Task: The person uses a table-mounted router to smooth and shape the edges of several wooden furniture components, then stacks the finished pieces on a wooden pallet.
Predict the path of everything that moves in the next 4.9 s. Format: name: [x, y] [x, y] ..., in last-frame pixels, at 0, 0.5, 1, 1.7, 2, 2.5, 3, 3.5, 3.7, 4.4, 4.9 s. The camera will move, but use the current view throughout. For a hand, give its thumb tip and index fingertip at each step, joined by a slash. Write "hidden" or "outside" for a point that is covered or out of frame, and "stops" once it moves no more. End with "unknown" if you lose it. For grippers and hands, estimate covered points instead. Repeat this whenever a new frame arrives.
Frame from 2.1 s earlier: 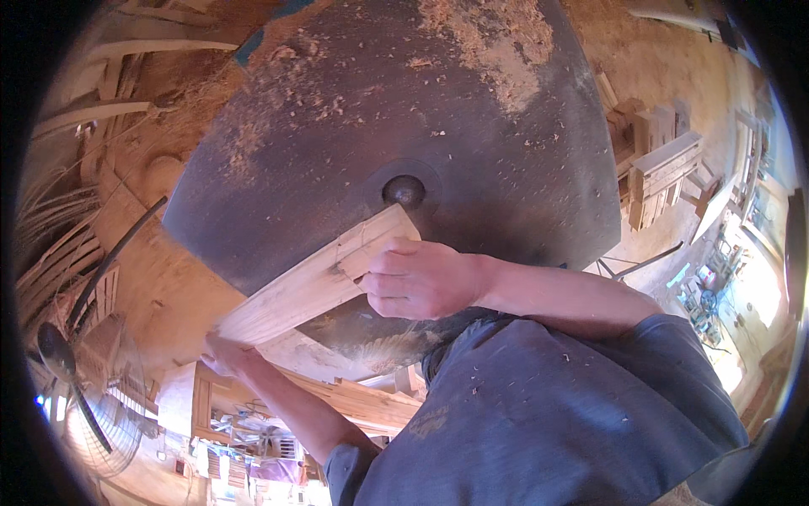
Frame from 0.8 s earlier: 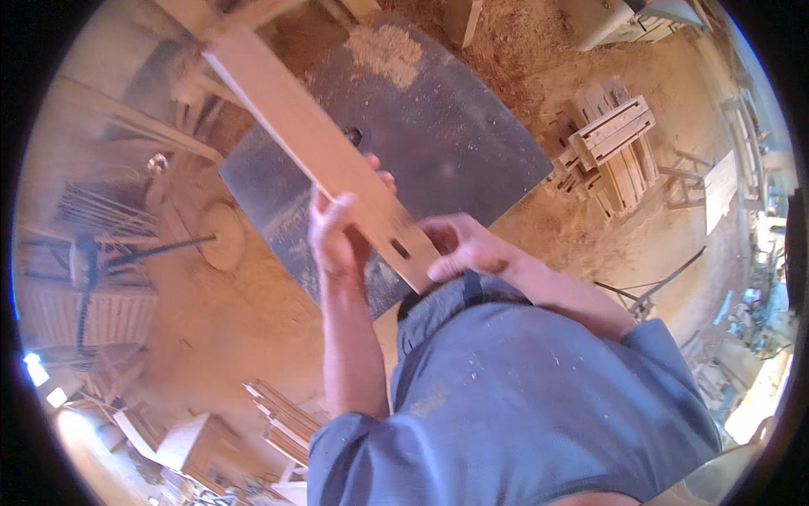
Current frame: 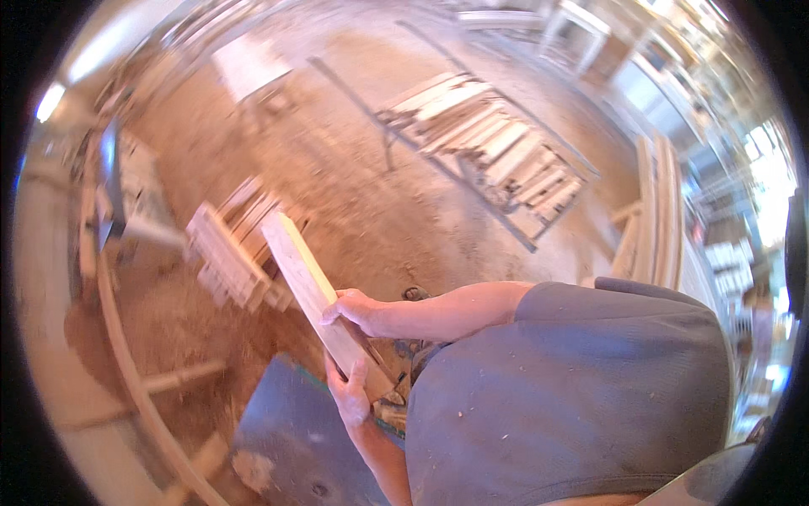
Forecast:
slotted pale wooden rail: [324, 304] [470, 180] [471, 122] [455, 126] [455, 126] [455, 126] [455, 126] hidden hidden hidden hidden
slotted pale wooden rail: [238, 250] [238, 250] [238, 250] [238, 250] [238, 250] [232, 251] [276, 218] [316, 308] [313, 368] [294, 412] [310, 419]
left hand: [360, 360]/[331, 340] [381, 343]/[363, 332] [387, 364]/[370, 362] [338, 284]/[313, 291] [273, 282]/[245, 300] [280, 281]/[252, 271] [324, 235]/[297, 241] [396, 306]/[372, 309] [398, 355]/[377, 359] [344, 460]/[328, 464] [297, 444]/[293, 446]
right hand: [323, 320]/[317, 308] [450, 183]/[457, 186] [460, 125]/[476, 137] [464, 173]/[462, 169] [460, 213]/[457, 208] [378, 229]/[376, 222] [279, 217]/[282, 232] [343, 300]/[299, 288] [339, 351]/[295, 365] [316, 405]/[284, 415] [325, 386]/[301, 412]

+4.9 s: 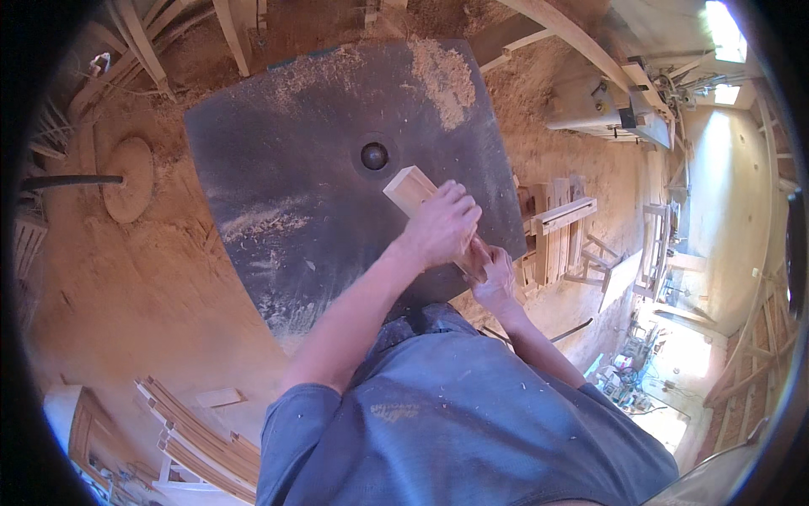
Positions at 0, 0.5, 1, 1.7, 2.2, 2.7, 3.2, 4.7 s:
slotted pale wooden rail: [449, 228] [440, 208] [435, 213] [424, 231] [442, 214] [439, 207] [425, 217] [433, 215]
left hand: [472, 228]/[471, 218] [464, 191]/[457, 191] [455, 197]/[448, 197] [455, 217]/[454, 210] [471, 194]/[463, 192] [466, 187]/[461, 182] [447, 197]/[445, 192] [448, 201]/[446, 192]
right hand: [470, 275]/[474, 239] [461, 266]/[469, 224] [459, 273]/[464, 231] [462, 287]/[463, 244] [467, 264]/[481, 223] [464, 265]/[477, 220] [458, 270]/[466, 227] [461, 275]/[473, 232]

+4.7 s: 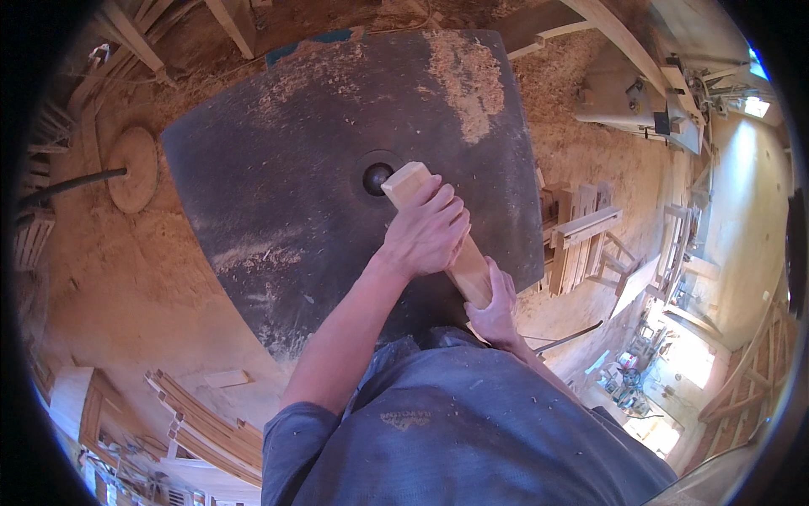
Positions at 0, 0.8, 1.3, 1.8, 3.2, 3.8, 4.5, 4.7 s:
slotted pale wooden rail: [445, 235] [448, 247] [452, 232] [445, 237] [442, 287] [443, 275] [423, 252] [408, 239]
left hand: [461, 230]/[460, 220] [470, 243]/[472, 232] [473, 226]/[467, 219] [461, 228]/[458, 223] [343, 245]/[313, 230] [349, 212]/[318, 186] [316, 184]/[282, 158] [294, 171]/[261, 148]
right hand: [470, 300]/[488, 257] [482, 312]/[496, 261] [477, 297]/[497, 259] [476, 297]/[490, 258] [499, 320]/[507, 288] [489, 328]/[498, 306] [479, 307]/[486, 283] [472, 299]/[477, 272]

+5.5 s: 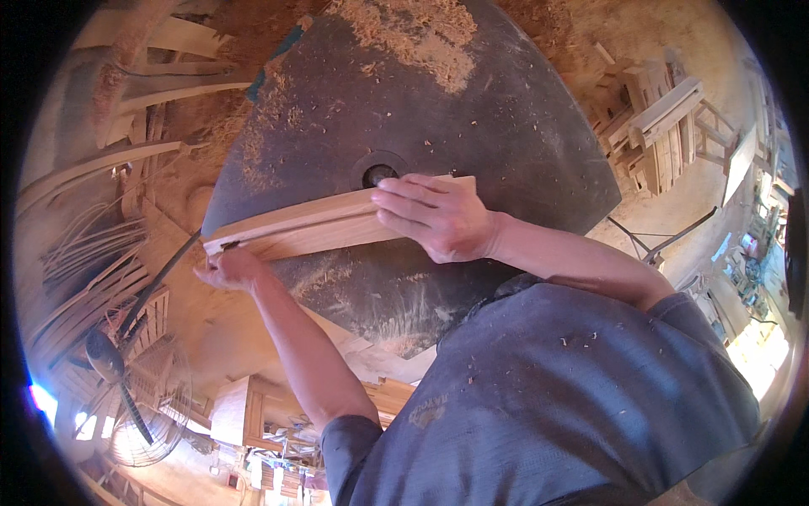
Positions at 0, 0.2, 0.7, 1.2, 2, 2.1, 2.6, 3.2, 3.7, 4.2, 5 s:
slotted pale wooden rail: [336, 220] [323, 230] [342, 260] [485, 239] [477, 233] [473, 231] [474, 223] [468, 225] [446, 228] [443, 222] [433, 217]
left hand: [208, 256]/[192, 261] [207, 281]/[196, 288] [237, 288]/[230, 296] [363, 222]/[330, 208] [346, 213]/[307, 207] [343, 213]/[304, 208] [334, 215]/[300, 209] [328, 212]/[297, 212] [320, 201]/[288, 213] [321, 196]/[285, 209] [304, 196]/[272, 209]
right hand: [412, 228]/[385, 212] [378, 235]/[349, 226] [433, 271]/[409, 251] [568, 274]/[570, 237] [561, 273]/[565, 238] [562, 269]/[565, 234] [570, 250]/[570, 215] [568, 254]/[565, 220] [550, 248]/[541, 232] [550, 247]/[540, 235] [540, 240]/[527, 226]

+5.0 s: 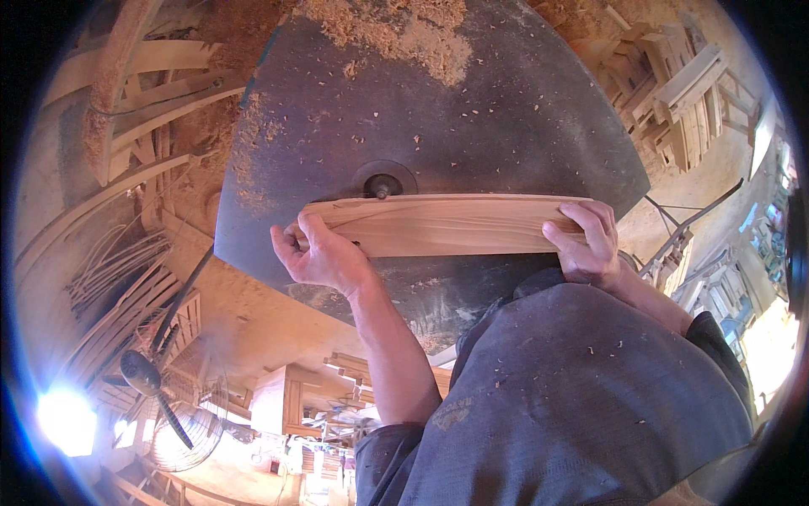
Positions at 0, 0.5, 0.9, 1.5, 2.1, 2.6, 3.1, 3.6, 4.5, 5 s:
slotted pale wooden rail: [442, 224] [420, 221] [391, 225] [366, 236] [357, 251] [347, 256] [311, 322] [660, 193] [506, 221] [500, 221]
left hand: [305, 215]/[277, 228] [276, 227]/[249, 242] [250, 239]/[232, 251] [235, 270]/[230, 278] [239, 294]/[235, 302] [243, 302]/[246, 301] [210, 396]/[190, 387] [630, 302]/[649, 313] [371, 243]/[357, 237] [369, 233]/[355, 222]
right hand: [562, 238]/[547, 227] [531, 235]/[515, 220] [495, 235]/[471, 220] [428, 242]/[406, 233] [410, 266]/[385, 250] [397, 271]/[372, 256] [449, 292]/[415, 287] [683, 227]/[725, 134] [611, 223]/[608, 191] [613, 242]/[605, 220]

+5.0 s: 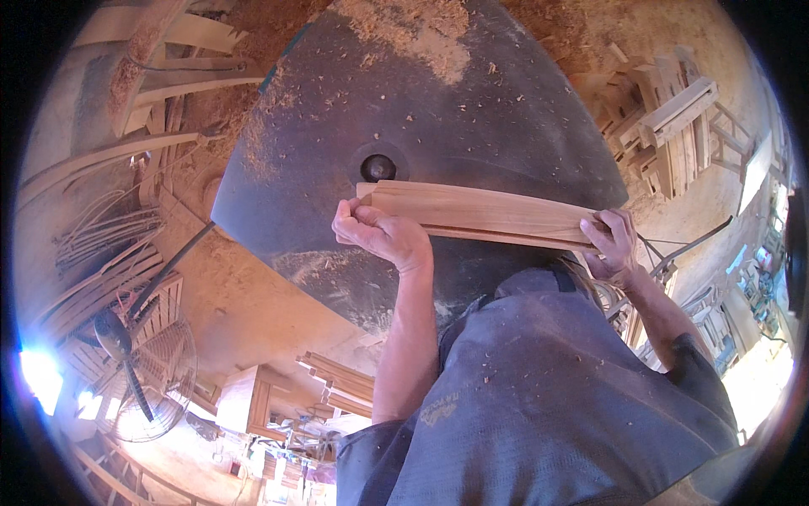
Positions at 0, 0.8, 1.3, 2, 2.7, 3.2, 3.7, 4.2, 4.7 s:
slotted pale wooden rail: [483, 214] [454, 206] [407, 200] [354, 216] [345, 225] [347, 242] [339, 242] [334, 253] [351, 261]
left hand: [361, 213]/[350, 200] [313, 211]/[287, 206] [250, 214]/[237, 218] [221, 237]/[214, 260] [221, 252]/[219, 267] [237, 281]/[231, 296] [236, 289]/[236, 296] [235, 304]/[239, 311] [247, 294]/[238, 314]
right hand: [591, 248]/[583, 223] [567, 230]/[553, 217] [507, 221]/[500, 213] [428, 226]/[419, 219] [414, 234]/[404, 224] [404, 253]/[397, 243] [389, 246]/[385, 240] [377, 261]/[365, 255] [442, 244]/[422, 200]

